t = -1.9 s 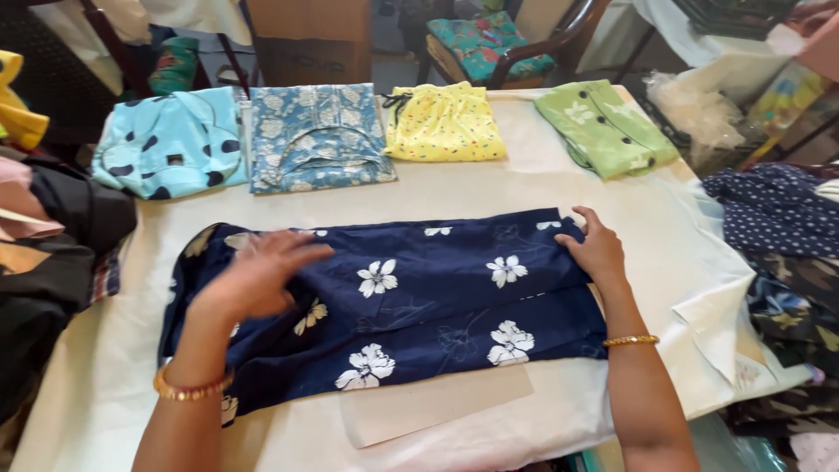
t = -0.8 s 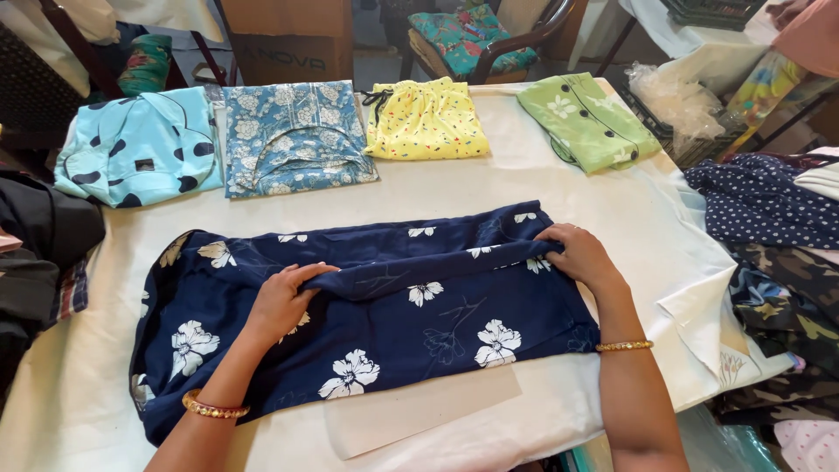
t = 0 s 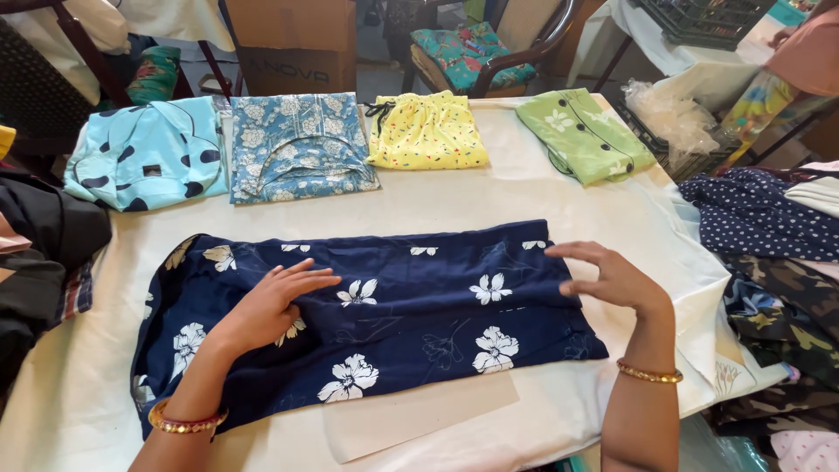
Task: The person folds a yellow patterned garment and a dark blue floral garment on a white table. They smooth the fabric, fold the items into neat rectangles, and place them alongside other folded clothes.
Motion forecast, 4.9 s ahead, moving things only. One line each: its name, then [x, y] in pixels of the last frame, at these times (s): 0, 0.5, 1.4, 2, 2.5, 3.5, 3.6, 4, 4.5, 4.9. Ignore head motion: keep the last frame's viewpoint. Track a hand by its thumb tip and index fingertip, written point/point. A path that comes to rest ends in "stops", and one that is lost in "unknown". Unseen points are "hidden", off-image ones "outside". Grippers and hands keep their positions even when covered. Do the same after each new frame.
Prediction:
dark blue floral shirt: [370, 321] [366, 321] [367, 322] [362, 319] [357, 323] [336, 325] stops
left hand: [287, 314]/[342, 281] [312, 269]/[314, 250] [381, 306]/[385, 264] [496, 297]/[500, 265] [477, 261]/[486, 257] [421, 281]/[415, 264] [423, 297]/[423, 275] [475, 359]/[489, 318] [469, 320]/[482, 313] [484, 321]/[480, 312]
right hand: [562, 294]/[544, 258] [541, 258]/[545, 240] [530, 262]/[541, 223] [532, 280]/[546, 228] [514, 273]/[527, 221] [502, 323]/[496, 275] [527, 305]/[522, 259] [516, 301]/[505, 278] [514, 283]/[494, 248] [507, 259]/[508, 252]

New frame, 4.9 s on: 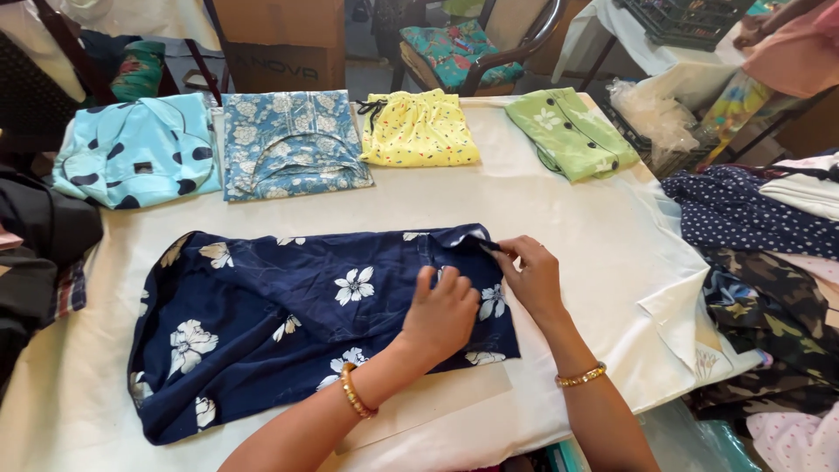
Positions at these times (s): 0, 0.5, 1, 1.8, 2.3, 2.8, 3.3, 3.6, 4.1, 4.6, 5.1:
dark blue floral shirt: [325, 321] [322, 322] [319, 320] [312, 324] [315, 319] [318, 316] [320, 313] [422, 283] [449, 292] stops
left hand: [473, 314]/[469, 305] [430, 287]/[430, 269] [447, 281]/[437, 252] [403, 290]/[407, 241] [419, 270]/[415, 246] [385, 252]/[393, 229] [439, 311]/[442, 269] [425, 350]/[432, 293] [328, 253]/[322, 225] [293, 237]/[295, 222] [314, 253]/[327, 251]
right hand: [495, 254]/[496, 247] [466, 301]/[460, 289] [463, 292]/[460, 285] [452, 296]/[449, 269] [456, 289]/[459, 261] [458, 283]/[460, 258] [457, 279]/[457, 250] [543, 249]/[549, 217] [476, 264]/[473, 240] [354, 285]/[340, 248] [355, 282]/[347, 267]

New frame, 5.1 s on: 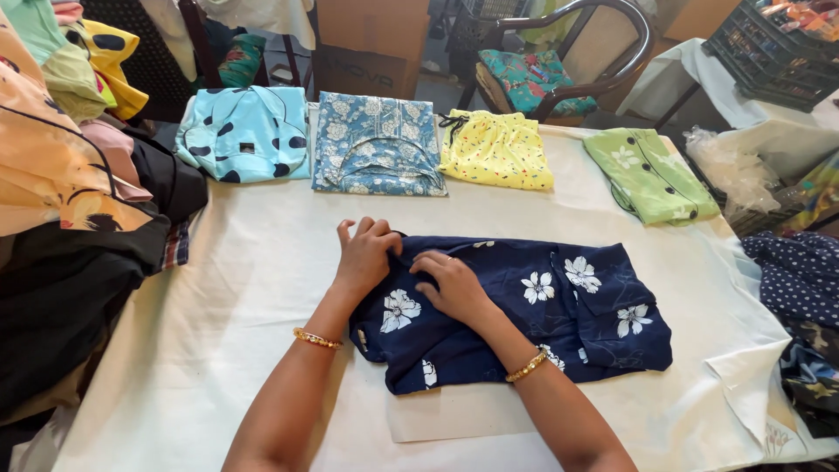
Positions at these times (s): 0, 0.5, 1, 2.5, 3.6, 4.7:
dark blue floral shirt: [505, 312] [507, 306] [506, 301] [487, 306] [452, 298] [432, 296]
left hand: [384, 250]/[396, 251] [385, 254]/[393, 255] [420, 342]/[431, 304] [414, 341]/[406, 344] [401, 338]/[427, 319] [377, 293]/[365, 279]
right hand: [420, 285]/[415, 270] [454, 364]/[438, 341] [435, 322]/[431, 317] [607, 252]/[612, 244] [471, 282]/[469, 255] [406, 235]/[396, 221]

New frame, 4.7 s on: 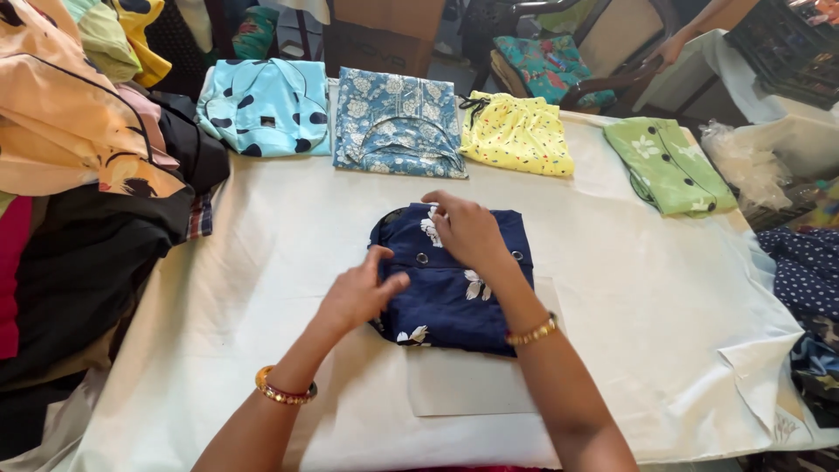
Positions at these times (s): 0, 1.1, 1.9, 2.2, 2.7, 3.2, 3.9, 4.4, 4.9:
dark blue floral shirt: [452, 279] [444, 283] [488, 217] [494, 220] [468, 280] stops
left hand: [401, 274]/[388, 260] [401, 321]/[356, 330] [447, 149]/[441, 120] [428, 255]/[442, 247] [394, 227]/[404, 218] [413, 215]/[417, 195] [448, 233]/[447, 219] [450, 245]/[447, 241] [446, 245]/[447, 223]
right hand: [432, 218]/[422, 204] [402, 223]/[397, 213] [591, 169]/[598, 161] [586, 268]/[584, 263] [544, 245]/[546, 237] [516, 219]/[521, 211] [497, 227]/[504, 200] [492, 231]/[485, 228] [472, 248]/[469, 241]

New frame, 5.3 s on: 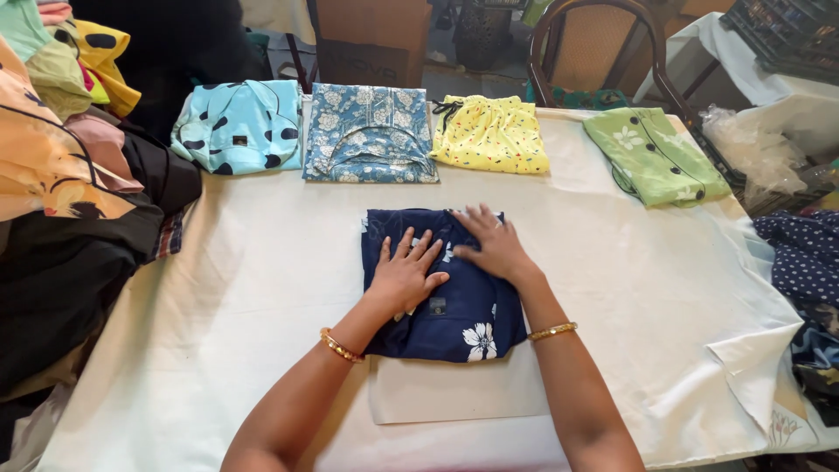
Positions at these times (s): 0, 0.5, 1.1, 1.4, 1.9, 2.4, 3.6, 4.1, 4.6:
dark blue floral shirt: [440, 285] [441, 282] [442, 286] [442, 287] [441, 282] [445, 278] [448, 287] [448, 283] [336, 186]
left hand: [443, 271]/[437, 237] [374, 215]/[370, 201] [385, 213]/[364, 187] [383, 219]/[372, 196] [381, 215]/[376, 189] [426, 246]/[425, 215] [400, 296]/[396, 257] [404, 303]/[402, 256] [301, 205]/[300, 150]
right hand: [460, 244]/[457, 212] [499, 218]/[501, 204] [484, 226]/[491, 205] [481, 227]/[489, 206] [487, 223]/[496, 205] [469, 237]/[472, 210] [497, 291]/[510, 238] [490, 312]/[481, 259] [373, 210]/[357, 147]

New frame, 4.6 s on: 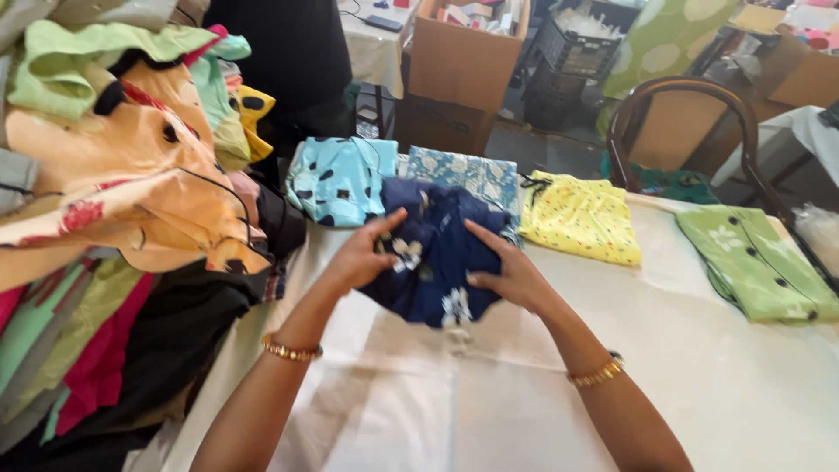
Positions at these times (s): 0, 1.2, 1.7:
dark blue floral shirt: [437, 252] [353, 167] [346, 186]
left hand: [396, 263]/[406, 210] [307, 177]/[301, 158] [363, 242]/[356, 211]
right hand: [471, 282]/[466, 220] [379, 207]/[383, 183] [467, 270]/[463, 250]

